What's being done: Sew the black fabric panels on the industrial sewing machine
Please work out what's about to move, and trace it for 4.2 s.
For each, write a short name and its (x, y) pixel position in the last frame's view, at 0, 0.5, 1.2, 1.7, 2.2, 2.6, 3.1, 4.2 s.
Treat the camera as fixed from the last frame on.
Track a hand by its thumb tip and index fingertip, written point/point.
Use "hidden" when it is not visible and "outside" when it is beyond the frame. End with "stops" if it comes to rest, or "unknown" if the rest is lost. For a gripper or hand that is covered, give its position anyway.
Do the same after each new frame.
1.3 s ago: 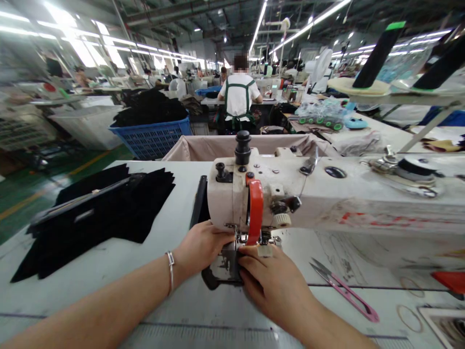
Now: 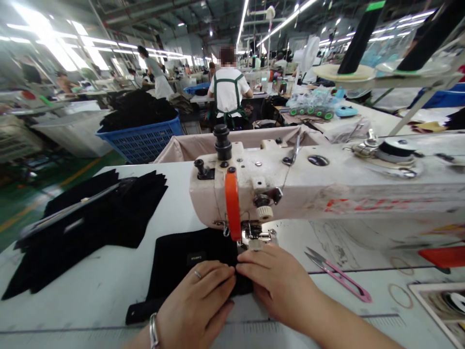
black fabric panel with zipper: (185, 264) (181, 237) (182, 224) (183, 225) (185, 220) (184, 219) (185, 221) (194, 288)
left hand: (229, 299)/(241, 281) (229, 261)/(236, 249) (227, 250)/(234, 247) (231, 244)/(236, 245) (231, 235)/(235, 239) (230, 237)/(234, 237) (229, 236)/(232, 237) (200, 270)/(201, 273)
right hand: (254, 273)/(236, 271) (255, 264)/(237, 248) (250, 249)/(251, 253) (246, 253)/(238, 254) (247, 244)/(237, 243) (244, 245)/(233, 239) (247, 246)/(238, 247) (233, 283)/(219, 255)

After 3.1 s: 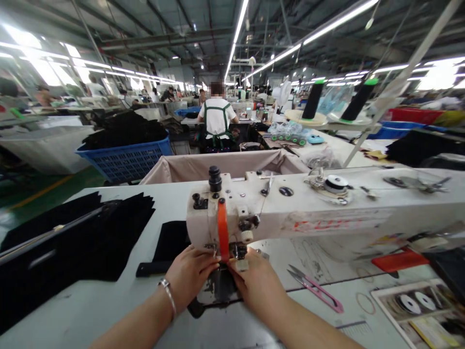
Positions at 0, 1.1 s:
black fabric panel with zipper: (171, 246) (181, 318)
left hand: (216, 260)/(220, 261) (188, 298)/(189, 302)
right hand: (233, 269)/(225, 272) (221, 308)/(207, 280)

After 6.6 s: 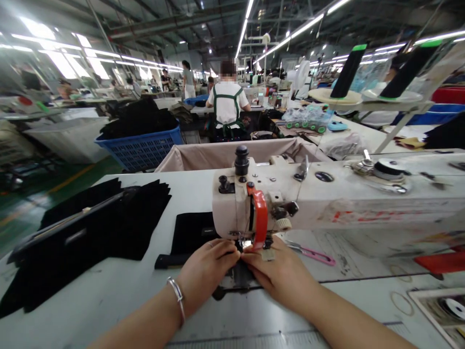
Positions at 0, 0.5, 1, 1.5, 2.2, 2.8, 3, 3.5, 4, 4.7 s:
left hand: (235, 261)/(243, 260) (237, 254)/(243, 257) (238, 256)/(243, 260) (239, 257)/(243, 257) (239, 255)/(241, 255) (237, 255)/(243, 263) (239, 254)/(242, 257) (240, 247)/(243, 255) (237, 249)/(241, 254) (236, 249)/(242, 251)
right hand: (252, 265)/(241, 261) (251, 264)/(243, 262) (252, 265)/(240, 261) (255, 264)/(245, 257) (261, 257)/(262, 266) (253, 262)/(254, 269) (254, 259)/(255, 266) (254, 254)/(247, 255) (253, 252)/(248, 253) (253, 252)/(248, 251)

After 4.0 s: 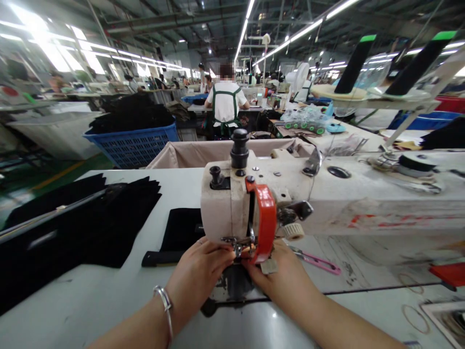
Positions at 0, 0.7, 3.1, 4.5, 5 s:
black fabric panel with zipper: (52, 238) (52, 238) hidden (70, 234) outside
right hand: (250, 257)/(244, 259) (250, 257)/(244, 257) outside unknown

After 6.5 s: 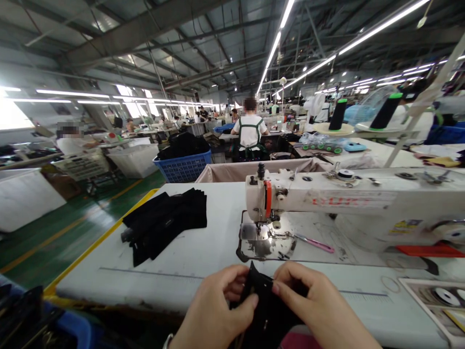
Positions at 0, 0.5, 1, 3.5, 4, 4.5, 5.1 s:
black fabric panel with zipper: (263, 310) (263, 316) (261, 315) (229, 251) (236, 250) (229, 246) (228, 244)
left hand: (253, 300)/(255, 279) (261, 294)/(259, 286) (250, 297)/(250, 282) (253, 227)/(252, 225) (257, 227)/(259, 226) (245, 244)/(259, 245) (247, 248)/(260, 240)
right hand: (275, 285)/(280, 297) (274, 281)/(285, 295) (280, 298)/(285, 309) (254, 253)/(245, 246) (262, 254)/(254, 248) (262, 255)/(255, 249) (264, 252)/(255, 247)

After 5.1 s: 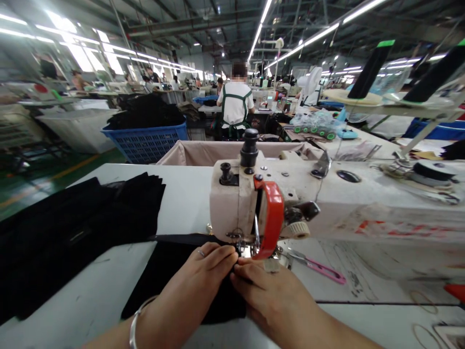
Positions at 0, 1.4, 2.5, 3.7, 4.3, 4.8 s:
black fabric panel with zipper: (185, 274) (186, 272) (183, 265) (190, 251) (185, 226) (184, 226)
left hand: (217, 272)/(238, 257) (228, 294)/(240, 259) (227, 289)/(245, 275) (236, 297)/(243, 287) (230, 254)/(236, 255) (229, 248)/(234, 255)
right hand: (242, 290)/(229, 280) (274, 297)/(249, 287) (238, 322)/(239, 322) (255, 300)/(243, 298) (256, 289)/(239, 278) (254, 287)/(239, 280)

